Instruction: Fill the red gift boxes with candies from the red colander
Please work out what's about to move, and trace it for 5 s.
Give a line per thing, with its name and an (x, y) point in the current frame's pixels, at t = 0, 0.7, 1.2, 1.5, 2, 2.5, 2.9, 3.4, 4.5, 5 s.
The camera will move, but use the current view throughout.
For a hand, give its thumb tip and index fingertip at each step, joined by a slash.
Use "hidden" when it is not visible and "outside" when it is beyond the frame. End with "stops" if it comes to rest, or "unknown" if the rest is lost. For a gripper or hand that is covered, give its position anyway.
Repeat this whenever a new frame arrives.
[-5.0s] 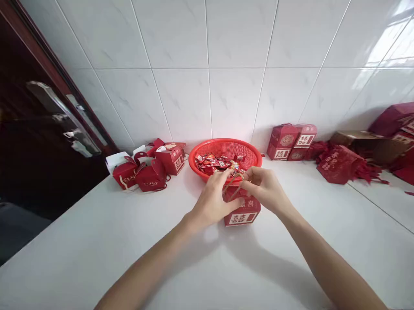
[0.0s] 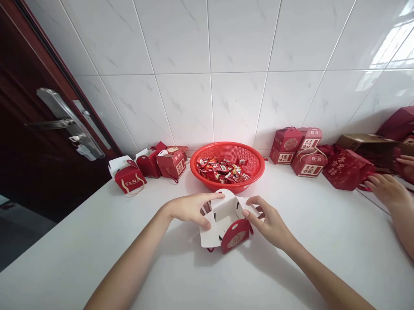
red gift box with round gold emblem: (226, 226) (228, 219) stops
left hand: (209, 228)/(224, 196) (209, 220)/(217, 192) (212, 190)/(213, 182) (217, 182)/(222, 181) (219, 181)/(223, 172) (227, 164)/(228, 161) (229, 163)/(229, 158) (225, 159)/(224, 157) (219, 160)/(224, 159) (218, 158)/(223, 154)
right hand: (244, 209)/(246, 208) (245, 221)/(244, 193) (252, 188)/(250, 182) (235, 166)/(234, 167) (231, 169)/(231, 167) (232, 170)/(231, 165) (232, 170)/(237, 171) (235, 163)/(241, 165) (236, 176)/(233, 175) (235, 176)/(231, 178)

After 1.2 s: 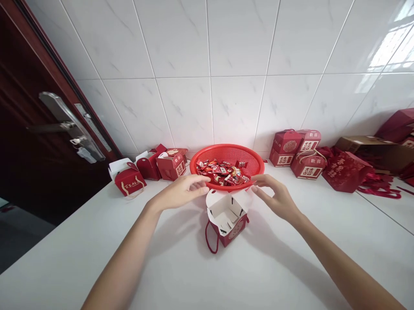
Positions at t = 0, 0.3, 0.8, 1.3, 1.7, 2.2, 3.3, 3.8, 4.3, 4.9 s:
handful of red-wrapped candies: hidden hidden hidden (223, 165) (224, 165) (222, 160) (224, 160) (223, 158) (222, 156) (223, 151)
left hand: (211, 192)/(213, 185) (217, 184)/(222, 183) (219, 183)/(223, 174) (227, 166)/(228, 162) (229, 165)/(229, 160) (225, 161)/(224, 159) (219, 162)/(224, 161) (218, 160)/(222, 156) (218, 159)/(221, 154) (220, 156)/(219, 145)
right hand: (252, 190)/(250, 184) (235, 168)/(234, 169) (231, 171)/(230, 169) (232, 172)/(231, 167) (232, 172)/(237, 173) (235, 165)/(240, 167) (236, 178)/(233, 177) (235, 178)/(231, 180) (235, 181)/(234, 181) (237, 156)/(241, 157)

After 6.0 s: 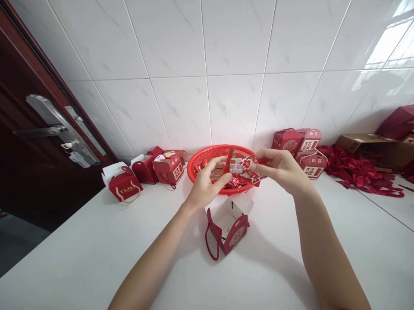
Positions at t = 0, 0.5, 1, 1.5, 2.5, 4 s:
handful of red-wrapped candies: (242, 165) (236, 173) (238, 169) (230, 182) (232, 175) (225, 225)
left hand: (231, 173)/(228, 160) (224, 170)/(225, 154) (223, 189)/(226, 188) (217, 196)/(220, 189) (223, 181)/(220, 161) unknown
right hand: (247, 166)/(249, 168) (242, 175)/(241, 176) (243, 172)/(247, 173) (234, 181)/(241, 187) (240, 174)/(235, 156) (244, 210)/(252, 202)

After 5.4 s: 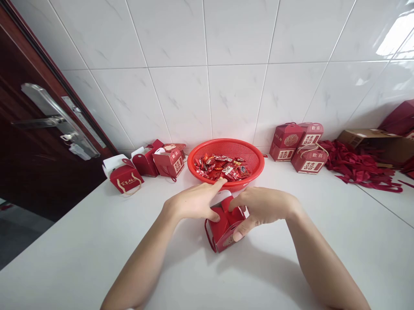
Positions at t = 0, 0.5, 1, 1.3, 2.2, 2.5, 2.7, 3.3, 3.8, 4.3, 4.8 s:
red gift box with round gold emblem: (226, 225) (226, 225) (227, 226) (229, 226) (222, 217) (224, 216) (225, 214) (226, 215) (226, 215) (228, 218) (243, 203)
left hand: (219, 221)/(227, 184) (225, 226)/(220, 208) (224, 213)/(222, 209) (236, 230)/(228, 213) (217, 222)/(221, 198) (220, 219)/(228, 194) (221, 219)/(230, 195) (225, 220)/(229, 196) (226, 220)/(227, 197) (212, 195)/(220, 175) (227, 179)/(233, 156)
right hand: (231, 241)/(236, 224) (235, 232)/(241, 222) (242, 215)/(249, 217) (241, 212)/(246, 211) (240, 205)/(243, 206) (245, 200)/(243, 196) (244, 197)/(237, 193) (240, 220)/(242, 206) (242, 217)/(241, 203) (247, 188)/(245, 181) (249, 176)/(244, 153)

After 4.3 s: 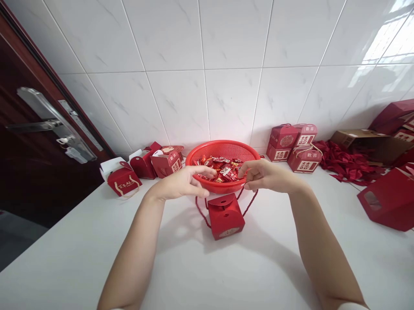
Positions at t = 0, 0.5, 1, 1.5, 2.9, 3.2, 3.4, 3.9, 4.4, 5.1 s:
red gift box with round gold emblem: (226, 217) (239, 202) (232, 205) (234, 207) (284, 159) (282, 160) (282, 161) (282, 160) (282, 160) (289, 160)
left hand: (210, 196)/(218, 176) (223, 179)/(229, 157) (243, 201)/(247, 161) (240, 191)/(238, 158) (233, 182)/(236, 185) (233, 182)/(236, 185) (233, 182)/(236, 185) (233, 183)/(236, 186) (233, 182)/(236, 185) (225, 171)/(229, 168)
right hand: (244, 188)/(241, 182) (244, 176)/(240, 154) (231, 181)/(228, 159) (236, 178)/(228, 161) (289, 146)/(288, 147) (277, 155)/(280, 152) (279, 158)/(279, 155) unknown

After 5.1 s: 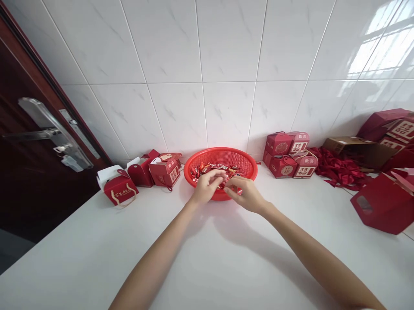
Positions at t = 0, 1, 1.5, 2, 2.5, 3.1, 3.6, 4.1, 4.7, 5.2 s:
red gift box with double-happiness label and red cord: hidden (169, 173) (164, 185) (225, 234) (235, 228) (231, 233) (229, 235) (226, 227) (220, 226) (220, 226)
left hand: (223, 178)/(226, 175) (165, 171)/(170, 162) (149, 164)/(148, 174) (210, 214)/(206, 225) (220, 215)/(215, 228) (228, 233)/(230, 210) (236, 265)/(229, 212) (232, 255)/(232, 207) (213, 183)/(214, 182) unknown
right hand: (226, 188)/(227, 193) (222, 185)/(224, 195) (222, 185)/(223, 194) (232, 197)/(234, 205) (231, 214)/(248, 222) (249, 221)/(246, 222) (252, 229)/(249, 217) (247, 218)/(246, 212) (234, 171)/(235, 173) (228, 174)/(230, 174)

